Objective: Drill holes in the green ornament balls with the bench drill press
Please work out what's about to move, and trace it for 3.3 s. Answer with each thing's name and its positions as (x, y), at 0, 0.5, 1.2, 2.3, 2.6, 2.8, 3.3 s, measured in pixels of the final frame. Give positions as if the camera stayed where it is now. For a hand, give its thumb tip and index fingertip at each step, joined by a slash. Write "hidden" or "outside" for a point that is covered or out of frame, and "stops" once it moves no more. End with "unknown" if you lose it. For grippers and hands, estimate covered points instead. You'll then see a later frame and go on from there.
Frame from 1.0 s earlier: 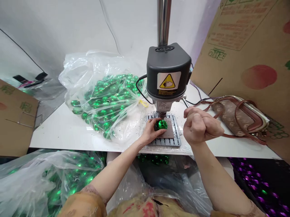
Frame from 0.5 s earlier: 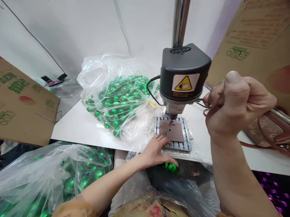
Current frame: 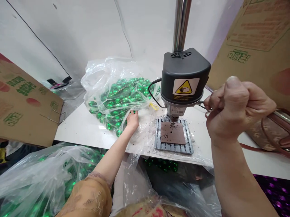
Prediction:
shiny green ornament ball: (133, 112) (163, 125) (169, 126) (172, 129) stops
left hand: (138, 117)/(139, 112) (167, 128)/(163, 118) (169, 122)/(170, 121) (175, 134)/(171, 124) stops
right hand: (233, 80)/(222, 108) (232, 81)/(223, 110) (233, 82)/(228, 110) (234, 81)/(229, 110) (232, 89)/(228, 117) (227, 101)/(226, 124) (218, 115)/(225, 132)

